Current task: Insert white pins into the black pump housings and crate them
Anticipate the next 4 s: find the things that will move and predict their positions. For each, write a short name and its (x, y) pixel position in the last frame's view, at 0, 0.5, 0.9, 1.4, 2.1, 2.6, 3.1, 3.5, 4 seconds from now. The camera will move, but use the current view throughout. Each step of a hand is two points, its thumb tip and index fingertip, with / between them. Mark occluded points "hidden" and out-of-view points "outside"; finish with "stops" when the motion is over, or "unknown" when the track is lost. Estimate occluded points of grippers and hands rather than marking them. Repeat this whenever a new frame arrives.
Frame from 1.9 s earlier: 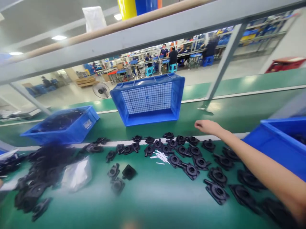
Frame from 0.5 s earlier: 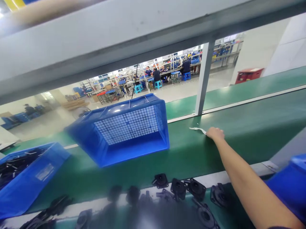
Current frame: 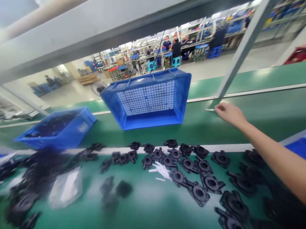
black pump housing: (123, 189) (123, 189) (124, 186) (150, 206) (158, 209) (159, 214) (159, 217) (158, 219) (157, 222)
white pin: hidden hidden hidden (165, 218) (164, 220) (164, 222) (164, 223) (164, 224) (163, 228)
right hand: (214, 111)/(214, 112) (160, 180)/(160, 182) (158, 203)/(156, 205) (162, 223)/(164, 219) (164, 223)/(163, 223) (163, 224)/(164, 226) (163, 225)/outside (163, 225)/outside (162, 228)/outside

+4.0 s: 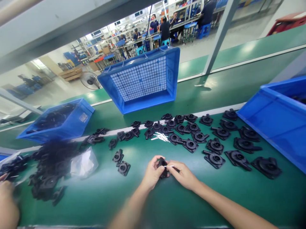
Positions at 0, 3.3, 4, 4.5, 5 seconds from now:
left hand: (165, 167)/(165, 159) (157, 158)/(156, 154) (155, 157)/(157, 154) (156, 159)/(157, 156) (160, 156)/(162, 155)
right hand: (167, 166)/(169, 175) outside (170, 141)/(167, 142) (167, 141)/(164, 138) (160, 166)/(159, 165)

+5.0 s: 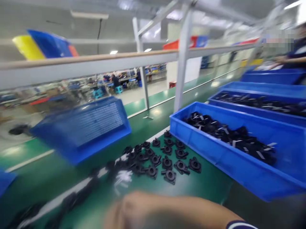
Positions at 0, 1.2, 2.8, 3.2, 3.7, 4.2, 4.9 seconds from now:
black pump housing: outside outside hidden (125, 203) (127, 203) (127, 202) (126, 205)
white pin: hidden (125, 190) (132, 187) (131, 192) (130, 193) (130, 195) (131, 196)
left hand: (125, 200)/(128, 197) (109, 214)/(108, 205) unknown
right hand: (128, 215)/(126, 214) (124, 192)/(124, 192) (134, 183)/(136, 186) (131, 190)/(132, 192) (131, 193)/(130, 195) (131, 194)/(131, 197) (132, 197)/(130, 201)

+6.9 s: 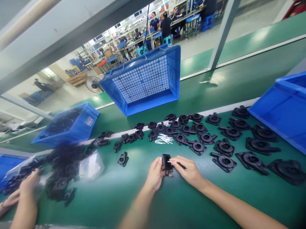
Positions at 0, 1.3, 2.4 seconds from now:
black pump housing: (167, 164) (163, 159) (168, 167)
left hand: (162, 158)/(167, 161) (165, 160)/(160, 152) (163, 160)/(164, 156)
right hand: (173, 163)/(169, 163) (170, 168)/(165, 157) (170, 164)/(167, 161)

